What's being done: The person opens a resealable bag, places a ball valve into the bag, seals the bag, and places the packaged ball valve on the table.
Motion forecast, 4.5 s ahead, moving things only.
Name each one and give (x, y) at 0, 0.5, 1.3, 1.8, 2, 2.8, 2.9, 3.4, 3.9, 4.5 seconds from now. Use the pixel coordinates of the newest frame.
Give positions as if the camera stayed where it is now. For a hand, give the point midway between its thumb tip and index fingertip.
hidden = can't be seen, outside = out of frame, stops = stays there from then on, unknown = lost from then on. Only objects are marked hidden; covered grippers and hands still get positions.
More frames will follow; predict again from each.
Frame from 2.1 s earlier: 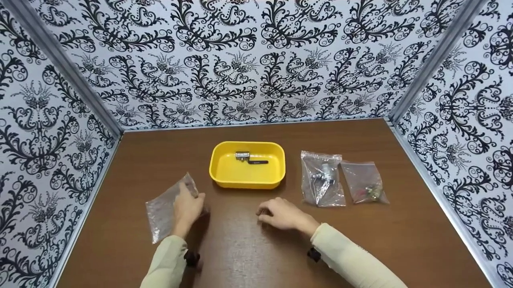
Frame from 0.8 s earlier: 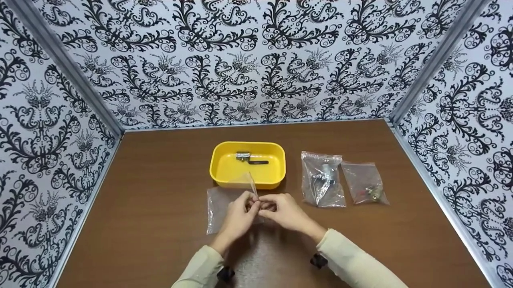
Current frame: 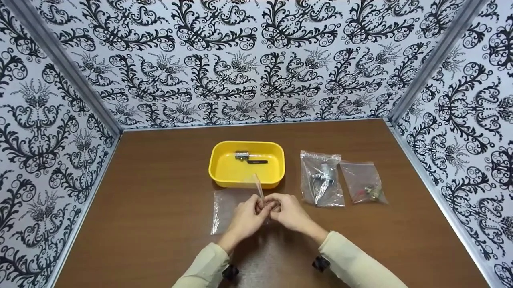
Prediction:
clear resealable plastic bag: (237, 206) (238, 205) (242, 208) (246, 211) (249, 211) (250, 211) (250, 212) (241, 212) (238, 210) (235, 209)
left hand: (269, 210) (267, 211) (267, 213) (269, 218) (269, 220) (261, 200) (260, 199) (255, 198) (252, 198) (250, 197)
right hand: (267, 209) (267, 212) (272, 213) (275, 197) (276, 195) (271, 196) (271, 196) (267, 188) (258, 171) (252, 171)

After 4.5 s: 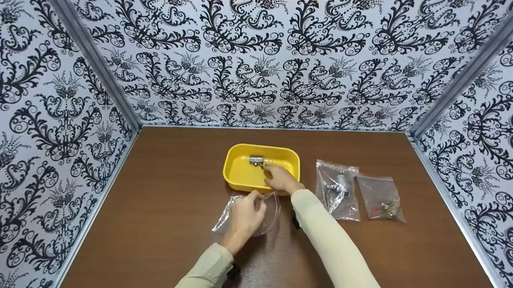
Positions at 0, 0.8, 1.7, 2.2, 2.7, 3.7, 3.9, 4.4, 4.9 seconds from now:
metal ball valve with dark blue handle: (260, 162) (267, 177) (268, 179) (274, 171) (282, 180) hidden hidden hidden hidden
left hand: (263, 203) (266, 204) (263, 205) (263, 203) (264, 201) (272, 201) stops
right hand: (266, 176) (267, 181) (269, 179) (278, 172) (284, 181) (280, 222) (280, 219) (280, 218) (277, 215)

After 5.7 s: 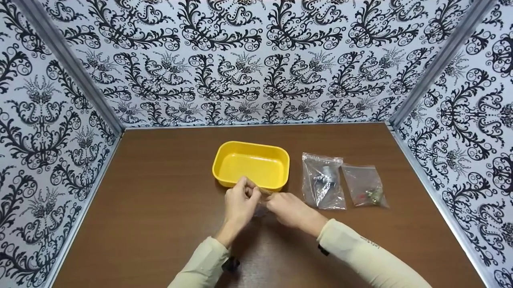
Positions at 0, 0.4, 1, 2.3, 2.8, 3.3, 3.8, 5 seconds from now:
clear resealable plastic bag: (252, 210) (252, 208) (251, 207) (264, 205) (267, 203) (259, 201) stops
metal ball valve with dark blue handle: hidden (257, 212) (248, 218) (261, 215) (263, 214) (255, 205) (270, 208) (263, 213)
left hand: (258, 192) (253, 187) (247, 181) (243, 188) (245, 185) (255, 187) (257, 188) (260, 189)
right hand: (272, 211) (262, 204) (263, 200) (280, 180) (281, 181) (261, 188) stops

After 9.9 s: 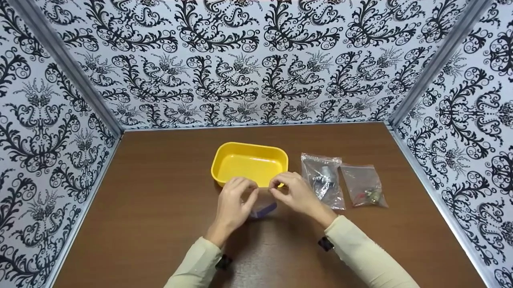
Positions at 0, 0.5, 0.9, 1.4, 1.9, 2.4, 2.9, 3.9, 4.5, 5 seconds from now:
left hand: (259, 191) (258, 190) (258, 189) (257, 190) (257, 190) (256, 190) (255, 189) (253, 189) (265, 186) (271, 189)
right hand: (272, 191) (273, 190) (274, 189) (275, 189) (276, 189) (279, 190) (282, 190) (285, 188) (273, 187) (272, 189)

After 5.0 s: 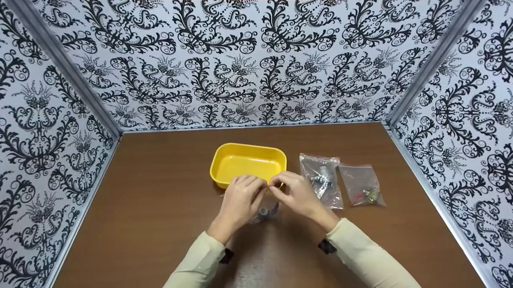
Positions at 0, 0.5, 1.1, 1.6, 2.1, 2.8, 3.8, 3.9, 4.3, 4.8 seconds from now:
clear resealable plastic bag: (262, 202) (261, 201) (259, 200) (258, 200) (257, 199) (256, 198) (254, 199) (257, 201) (293, 217) (314, 231)
metal ball valve with dark blue handle: (265, 211) (265, 211) (266, 211) (265, 212) (265, 211) (266, 210) (267, 211) (271, 216) (304, 238) (320, 248)
left hand: (269, 189) (264, 188) (257, 186) (250, 186) (238, 187) (230, 185) (227, 184) (226, 183) (220, 187) (222, 191)
right hand: (271, 189) (271, 188) (272, 185) (271, 184) (274, 182) (277, 179) (271, 205) (274, 206) (305, 221) (326, 233)

